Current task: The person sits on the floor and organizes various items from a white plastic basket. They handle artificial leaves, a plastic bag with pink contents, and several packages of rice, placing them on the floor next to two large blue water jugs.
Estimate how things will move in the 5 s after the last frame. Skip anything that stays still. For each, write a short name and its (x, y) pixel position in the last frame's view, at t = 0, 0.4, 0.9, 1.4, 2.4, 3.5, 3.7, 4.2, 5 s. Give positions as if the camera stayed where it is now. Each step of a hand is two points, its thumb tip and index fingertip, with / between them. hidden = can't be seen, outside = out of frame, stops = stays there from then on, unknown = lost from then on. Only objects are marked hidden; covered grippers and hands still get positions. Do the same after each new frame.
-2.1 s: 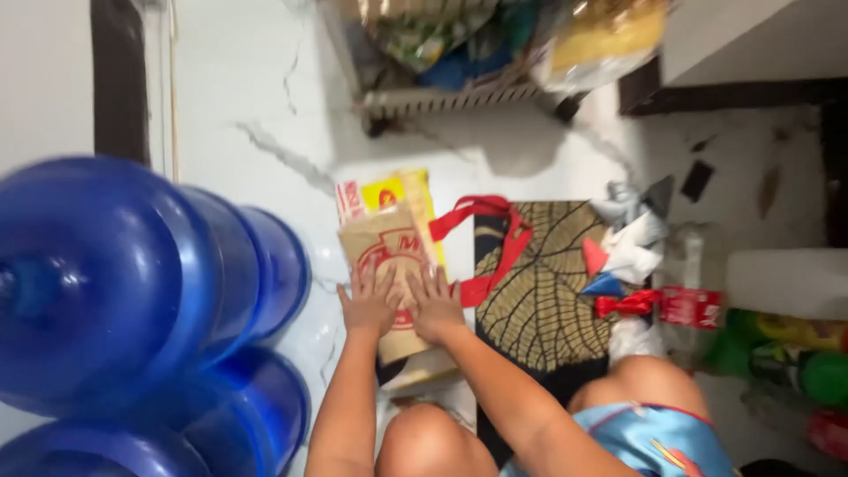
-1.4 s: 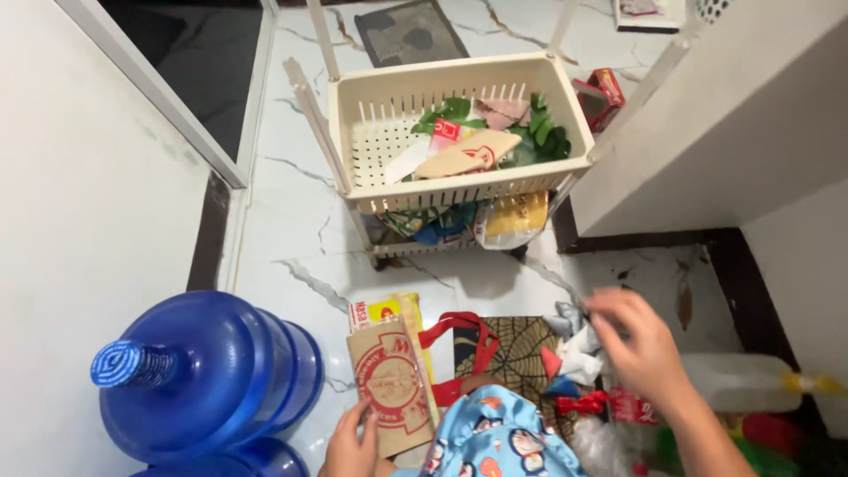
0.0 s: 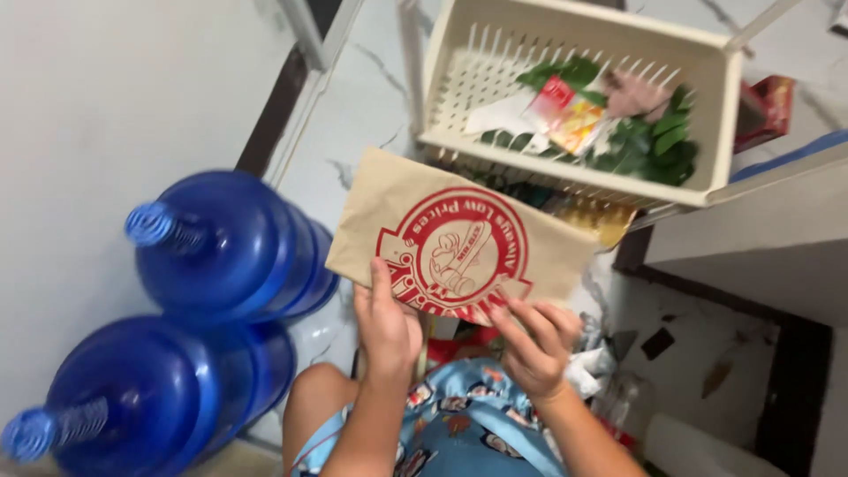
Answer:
brown paper bag with red logo: (457, 241) (393, 388) (333, 437) (345, 386) (370, 328) (383, 303) stops
red and yellow plastic packet: (566, 113) (566, 113) (566, 113) (566, 113) (566, 113) (624, 103) (690, 104) (653, 296) (572, 333)
left hand: (375, 261)/(380, 238) (338, 372)/(347, 356) (272, 406)/(299, 411) (298, 375)/(310, 376) (383, 358)/(378, 342) (382, 358)/(386, 314) (388, 353)/(384, 310) (460, 332)/(452, 323) (482, 313)/(482, 309)
right hand: (496, 326)/(491, 314) (417, 411)/(447, 343) (394, 469)/(376, 423) (397, 424)/(383, 406) (490, 248)/(493, 237) (669, 122)/(669, 114) (733, 132)/(754, 147) (662, 325)/(662, 321) (591, 325)/(601, 319)

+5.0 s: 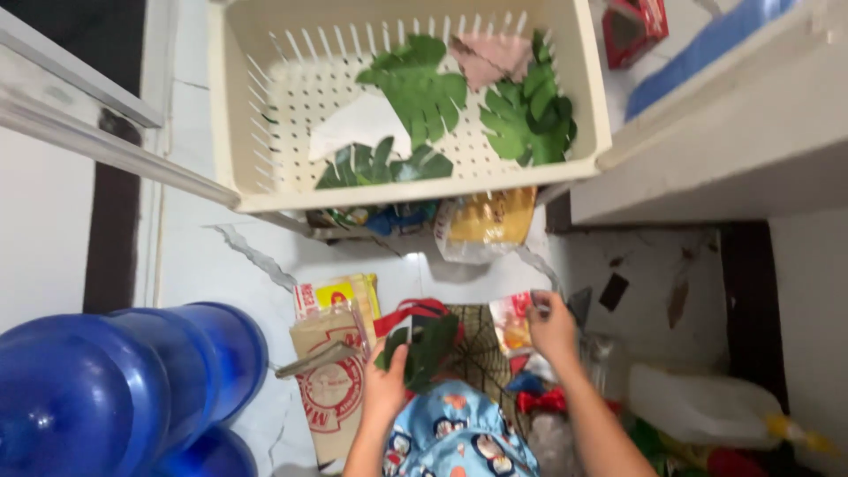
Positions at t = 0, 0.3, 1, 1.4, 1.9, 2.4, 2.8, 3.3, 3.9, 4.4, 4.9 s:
bunch of artificial monstera leaves: (530, 117) (505, 115) (474, 97) (439, 253) (403, 383) (407, 389) (383, 403) (332, 460) outside (387, 430) (365, 467)
dark green artificial monstera leaf: (421, 347) (412, 340) (388, 350) (439, 434) hidden hidden hidden hidden hidden hidden hidden
left hand: (405, 347)/(407, 340) (383, 334)/(381, 319) (351, 332)/(360, 317) (414, 334)/(404, 301) (367, 455)/(381, 420) outside/(338, 473) (239, 435)/(268, 413) (279, 433)/(313, 415) (324, 458)/(354, 432) outside/(346, 442) outside/(332, 453)
right hand: (529, 307)/(537, 297) (522, 108)/(527, 89) (517, 94)/(528, 31) (485, 272)/(499, 221) (453, 365)/(411, 351) (446, 358)/(403, 361) (458, 360)/(429, 359) (484, 403)/(480, 370) outside outside/(356, 458) outside

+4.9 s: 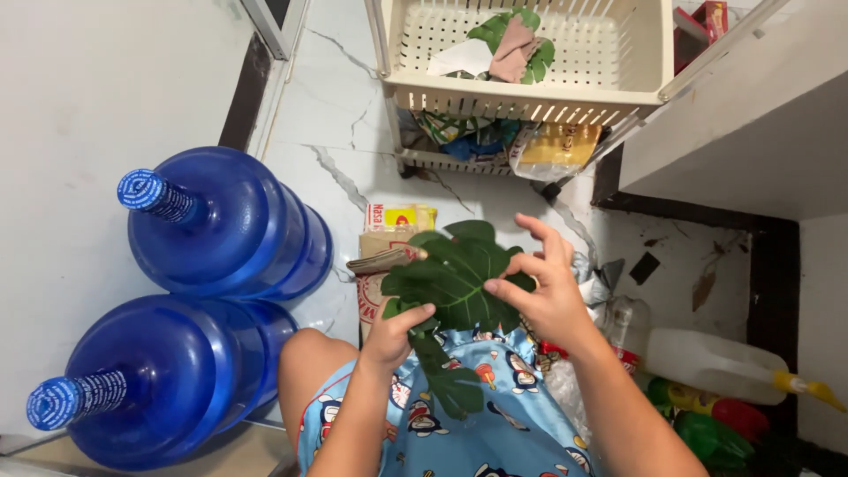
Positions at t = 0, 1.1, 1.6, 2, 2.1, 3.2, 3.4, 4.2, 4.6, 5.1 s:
bunch of artificial monstera leaves: (457, 281) (479, 266) (495, 271) (492, 290) (493, 297) (517, 264) (518, 269) (521, 304) stops
left hand: (431, 308)/(433, 269) (385, 221)/(417, 223) (469, 295)/(471, 258) (468, 288)/(478, 258) (467, 293)/(479, 263) (433, 309)/(446, 303) (474, 356)/(486, 353) (470, 317)/(488, 310) (466, 322)/(482, 315) (468, 317)/(479, 306)
right hand: (492, 286)/(508, 277) (540, 254)/(554, 259) (526, 259)/(532, 253) (495, 297)/(494, 236) (491, 289)/(491, 243) (555, 266)/(568, 205) (541, 275)/(537, 225) (544, 309)/(544, 286) (544, 306)/(565, 297) (544, 291)/(560, 284)

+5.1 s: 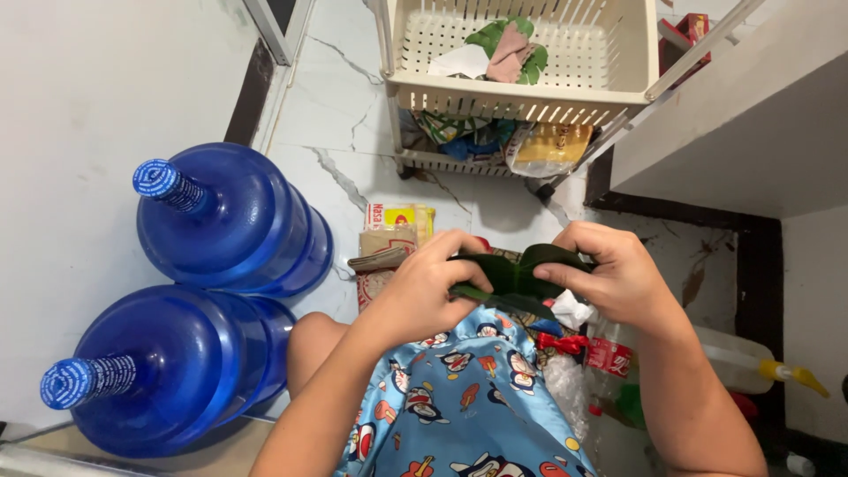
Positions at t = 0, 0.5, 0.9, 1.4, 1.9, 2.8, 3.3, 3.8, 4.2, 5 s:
bunch of artificial monstera leaves: (514, 281) (522, 295) (517, 294) (511, 286) (492, 233) (436, 198) (447, 121) (448, 141) (465, 247) (468, 279)
green artificial monstera leaf: (496, 38) (496, 38) (496, 38) (496, 38) (496, 38) (492, 68) (564, 7) (524, 147) hidden hidden
left hand: (471, 297)/(480, 285) (501, 285)/(501, 268) (496, 270)/(498, 256) (495, 261)/(493, 197) (491, 229)/(495, 185) (420, 220)/(422, 201) (436, 142)/(429, 140) (428, 158)/(419, 156) (448, 229)/(452, 218) (448, 273)/(455, 257)
right hand: (540, 272)/(554, 265) (543, 276)/(539, 270) (542, 277)/(537, 267) (542, 272)/(534, 266) (510, 231)/(505, 224) (510, 57)/(518, 52) outside (551, 135)/(546, 123) (484, 229)/(485, 214) (495, 244)/(494, 208)

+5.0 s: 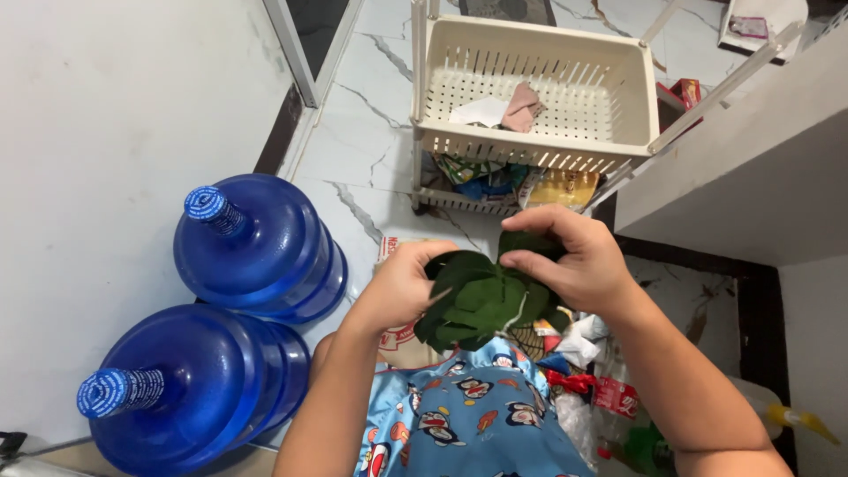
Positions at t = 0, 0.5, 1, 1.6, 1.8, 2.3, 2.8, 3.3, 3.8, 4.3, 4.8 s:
bunch of artificial monstera leaves: (485, 294) (482, 290) (461, 264) (494, 236) (510, 213) (524, 222) (508, 198) (491, 231) (494, 216) (496, 193) (426, 249)
left hand: (466, 287)/(472, 274) (471, 267)/(474, 269) (463, 234)/(469, 237) (488, 200)/(484, 212) (504, 194)/(500, 199) (517, 204)/(519, 209) (491, 190)/(489, 197) (482, 200)/(487, 207) (478, 182)/(482, 184) (465, 186)/(458, 188) (402, 251)/(397, 241)
right hand: (512, 261)/(511, 228) (497, 259)/(503, 231) (458, 295)/(484, 242) (527, 290)/(529, 282) (545, 274)/(547, 270) (527, 240)/(538, 224) (563, 233)/(570, 221) (519, 230)/(527, 215) (541, 280)/(543, 270) (467, 307)/(459, 271) (482, 137)/(484, 133)

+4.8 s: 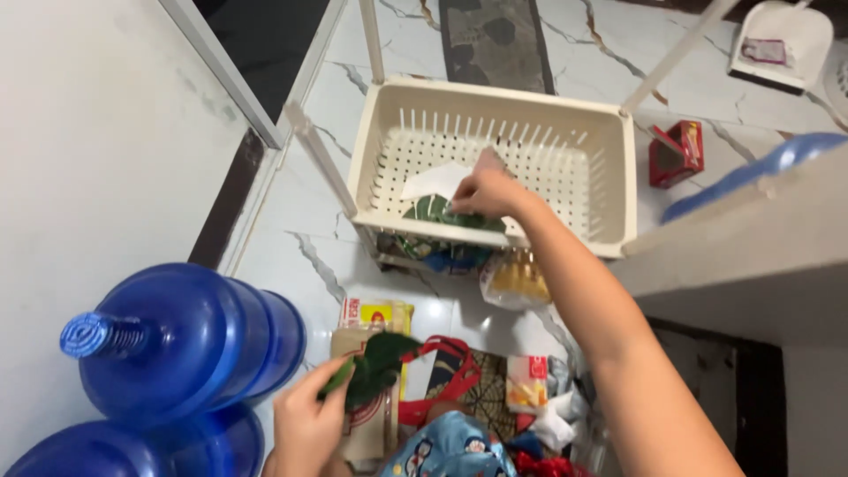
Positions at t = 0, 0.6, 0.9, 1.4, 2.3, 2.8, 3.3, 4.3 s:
bunch of artificial monstera leaves: (374, 368) (368, 354) (382, 358) (435, 421) (350, 473) outside outside outside
dark green artificial monstera leaf: (450, 216) (444, 218) (490, 117) (467, 260) outside hidden hidden hidden
left hand: (344, 374)/(340, 359) (343, 361)/(339, 350) (353, 359)/(349, 350) (404, 420)/(409, 400) outside/(326, 458) outside outside outside
right hand: (453, 211)/(458, 201) (446, 210)/(443, 205) (544, 112)/(545, 106) (520, 255)/(515, 242) outside outside outside outside

